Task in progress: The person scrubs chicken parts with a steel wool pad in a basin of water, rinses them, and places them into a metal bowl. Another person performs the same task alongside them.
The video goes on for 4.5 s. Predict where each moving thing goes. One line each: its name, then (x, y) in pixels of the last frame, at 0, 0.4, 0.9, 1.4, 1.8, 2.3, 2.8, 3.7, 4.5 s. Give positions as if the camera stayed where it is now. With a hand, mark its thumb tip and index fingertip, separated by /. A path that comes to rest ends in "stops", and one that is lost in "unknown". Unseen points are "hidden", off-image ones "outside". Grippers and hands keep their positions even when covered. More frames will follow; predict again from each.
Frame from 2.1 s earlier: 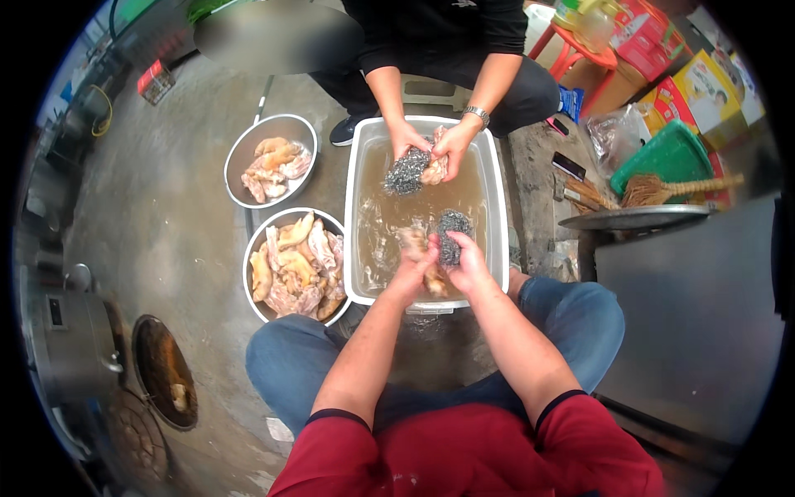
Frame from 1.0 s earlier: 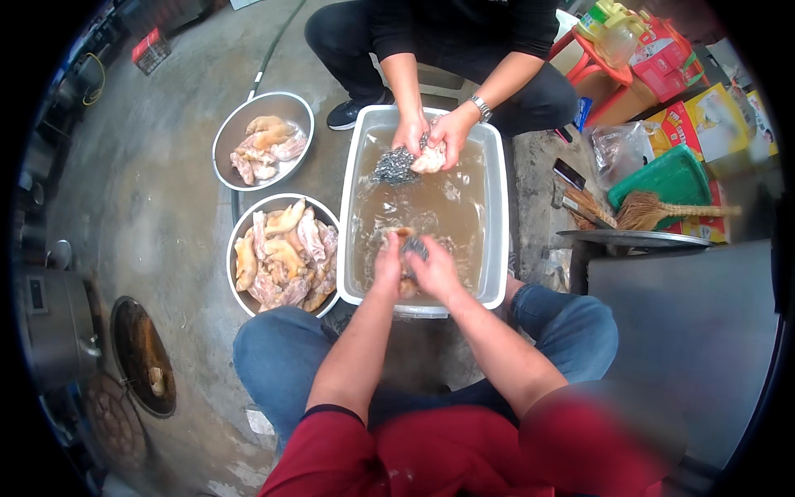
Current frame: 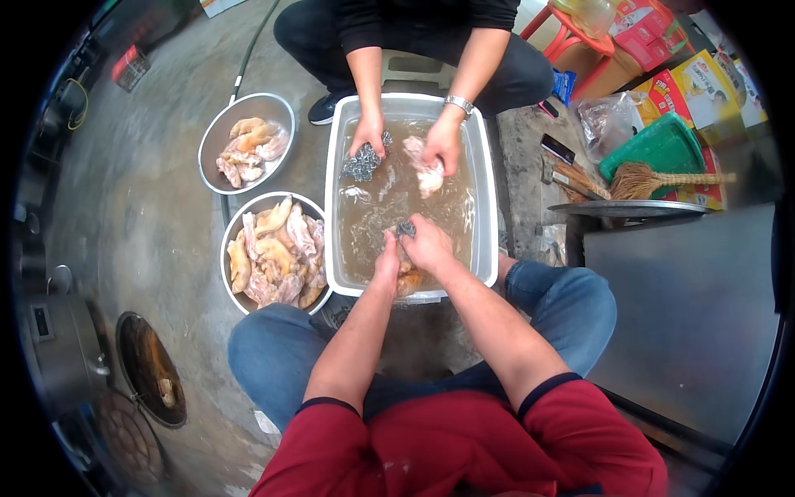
steel wool pad: (405, 230) (449, 242) (415, 220) (412, 233) (443, 247) (406, 219) (415, 218) (413, 245) (431, 257)
short yellow-skinned chicken piece: (409, 273) (400, 256) (407, 258) (403, 272) (399, 259) (402, 260) (398, 267) (394, 273) (394, 256)
left hand: (386, 228)/(399, 240) (382, 229)/(409, 239) (386, 230)/(399, 234) (392, 232)/(407, 243) (385, 231)/(412, 242) (388, 232)/(409, 239) (399, 235)/(419, 251) (391, 228)/(420, 238) (388, 239)/(393, 234)
right hand: (404, 239)/(412, 225) (444, 252)/(449, 235) (407, 231)/(418, 218) (410, 240)/(420, 231) (435, 260)/(441, 241) (399, 233)/(411, 217) (412, 224)/(429, 210) (409, 240)/(416, 228) (436, 262)/(440, 242)

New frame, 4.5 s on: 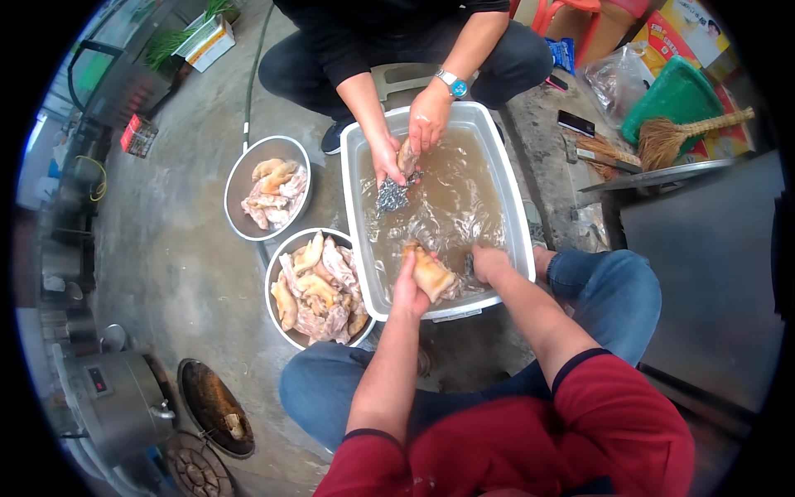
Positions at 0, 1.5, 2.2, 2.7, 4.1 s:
steel wool pad: (471, 265) (478, 262) (433, 250) (427, 250) (457, 246)
short yellow-skinned chicken piece: (431, 273) (432, 264) hidden hidden (438, 253)
left hand: (421, 259)/(427, 251) (442, 279)/(432, 250) (456, 291)/(445, 251) (447, 284)/(434, 248) (450, 282)/(438, 252)
right hand: (476, 269)/(477, 247) (479, 265)/(481, 247) (433, 256)/(449, 242) (432, 249)/(446, 238) (446, 242)/(452, 234)

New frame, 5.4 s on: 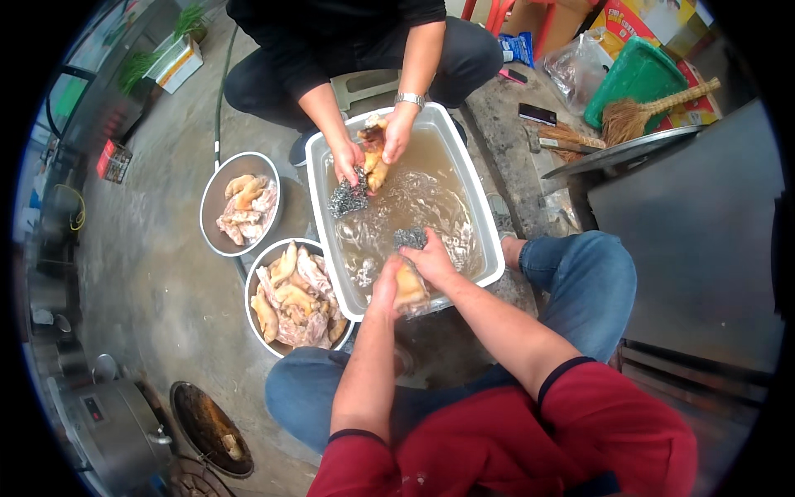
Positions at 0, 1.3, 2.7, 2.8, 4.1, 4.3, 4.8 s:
steel wool pad: (411, 239) (413, 233) (448, 251) (450, 251) (437, 250) (437, 260) (435, 276)
short yellow-skinned chicken piece: (409, 286) (401, 280) (218, 307) (224, 306) (284, 330) stops
left hand: (397, 258)/(411, 258) (396, 262)/(406, 262) (236, 288)/(233, 290) (241, 298)/(238, 297) (266, 271)/(254, 263) (360, 253)/(348, 249) (397, 275)/(392, 273)
right hand: (402, 248)/(413, 233) (412, 246)/(419, 221) (450, 263)/(458, 243) (453, 263)/(460, 242) (452, 262)/(454, 250) (445, 273)/(452, 260) (445, 287)/(449, 270)

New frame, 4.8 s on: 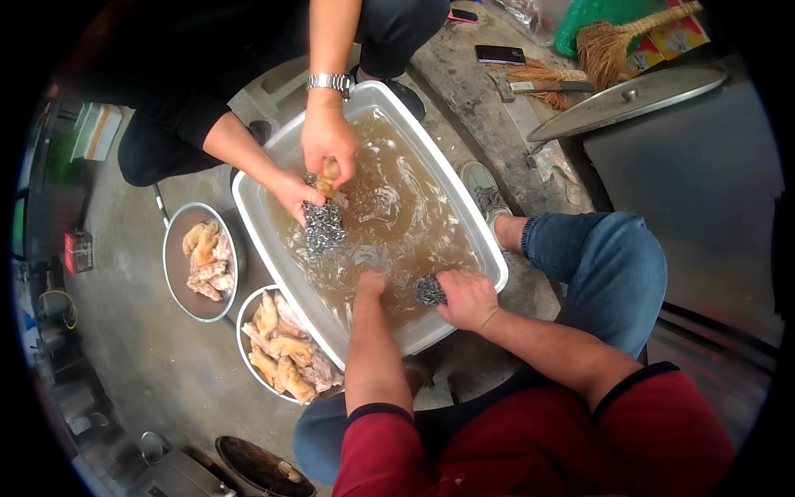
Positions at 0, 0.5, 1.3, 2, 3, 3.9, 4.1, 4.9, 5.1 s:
steel wool pad: (430, 291) (434, 282) (435, 241) (367, 270) (425, 254) (401, 294) (414, 292) (418, 263) (418, 257)
long yellow-skinned chicken piece: hidden hidden (381, 286) (404, 298) (379, 283) (381, 283) (381, 282) (386, 291) (381, 295)
left hand: (389, 277)/(383, 274) (426, 284)/(414, 279) (386, 306)/(385, 274) (357, 281)/(382, 262) (341, 277)/(372, 262) (353, 270)/(371, 261) (353, 268)/(367, 259) (356, 280)/(390, 272) (358, 285)/(387, 275)
right hand: (443, 300)/(444, 281) (446, 294)/(450, 276) (443, 250)/(442, 227) (360, 278)/(364, 246) (418, 265)/(420, 236) (388, 302)/(393, 266) (400, 309)/(409, 267) (449, 269)/(441, 249) (413, 270)/(408, 249)

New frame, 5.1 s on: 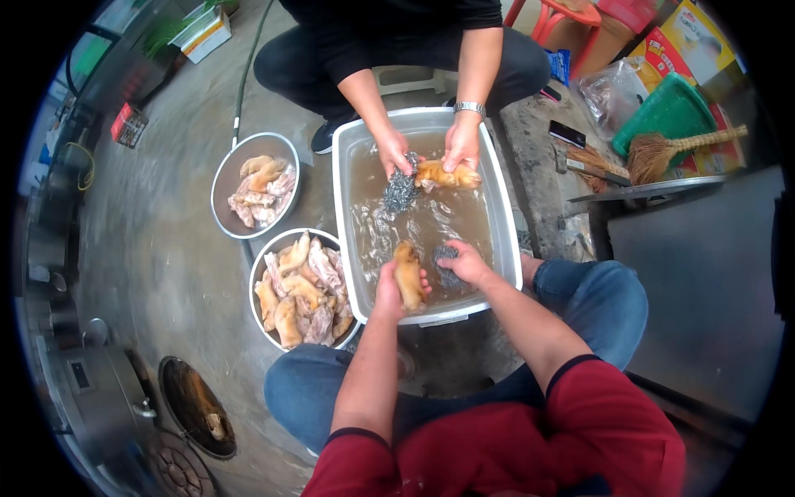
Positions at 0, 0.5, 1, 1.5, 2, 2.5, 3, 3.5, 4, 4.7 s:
steel wool pad: (446, 260) (414, 253) (449, 239) (467, 252) (467, 257) (459, 247) (412, 256) (448, 240) (448, 241) (454, 247)
long yellow-skinned chicken piece: (407, 275) (410, 276) (419, 275) (399, 263) (405, 268) (402, 267) (413, 263) (424, 260) (434, 275) (434, 275)
left hand: (392, 257)/(418, 262) (388, 246)/(421, 253) (406, 247)/(431, 260) (389, 237)/(396, 243) (399, 245)/(412, 247) (415, 269)/(409, 261) (427, 279)/(414, 262) (426, 281)/(415, 253) (426, 288)/(429, 263) (420, 287)/(429, 265)
right hand: (439, 268)/(439, 251) (408, 263)/(419, 245) (444, 239)/(456, 233) (463, 243)/(486, 237) (465, 248)/(479, 241) (464, 255)/(469, 233) (410, 261)/(416, 239) (440, 247)/(450, 233) (441, 242)/(452, 230) (455, 246)/(460, 235)

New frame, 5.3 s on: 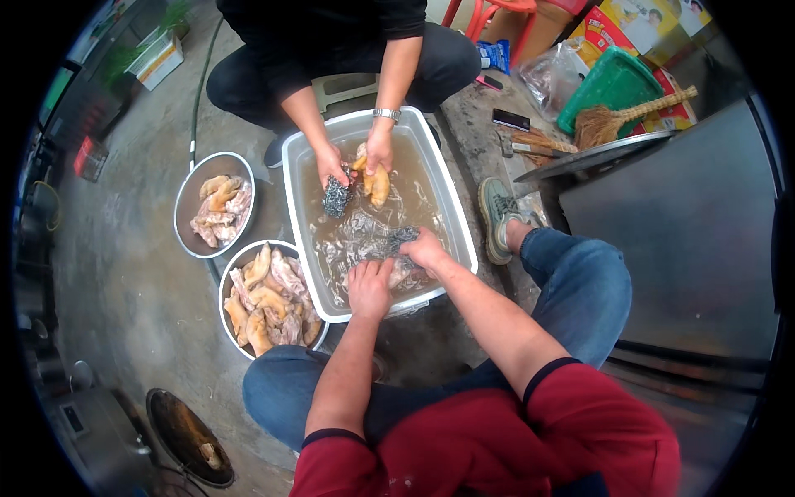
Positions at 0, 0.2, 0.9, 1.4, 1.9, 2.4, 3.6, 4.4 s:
steel wool pad: (401, 240) (418, 237) (370, 248) (400, 259) (393, 257) (377, 248) (383, 248) (395, 234)
long yellow-skinned chicken piece: (399, 272) (397, 268) (368, 275) (379, 269) (365, 276) (368, 281) (385, 288) (387, 272)
left hand: (383, 280)/(392, 261) (383, 279)/(387, 257) (370, 266)/(366, 253) (385, 272)/(383, 260) (349, 256)/(365, 255) (356, 253)/(372, 257) (392, 281)/(384, 256) (396, 274)/(394, 247)
right hand: (399, 248)/(412, 230) (412, 238)/(422, 229) (367, 260)/(373, 237) (386, 246)/(385, 248) (389, 262)/(390, 251) (369, 258)/(375, 254) (382, 260)/(385, 232) (396, 240)/(393, 217)

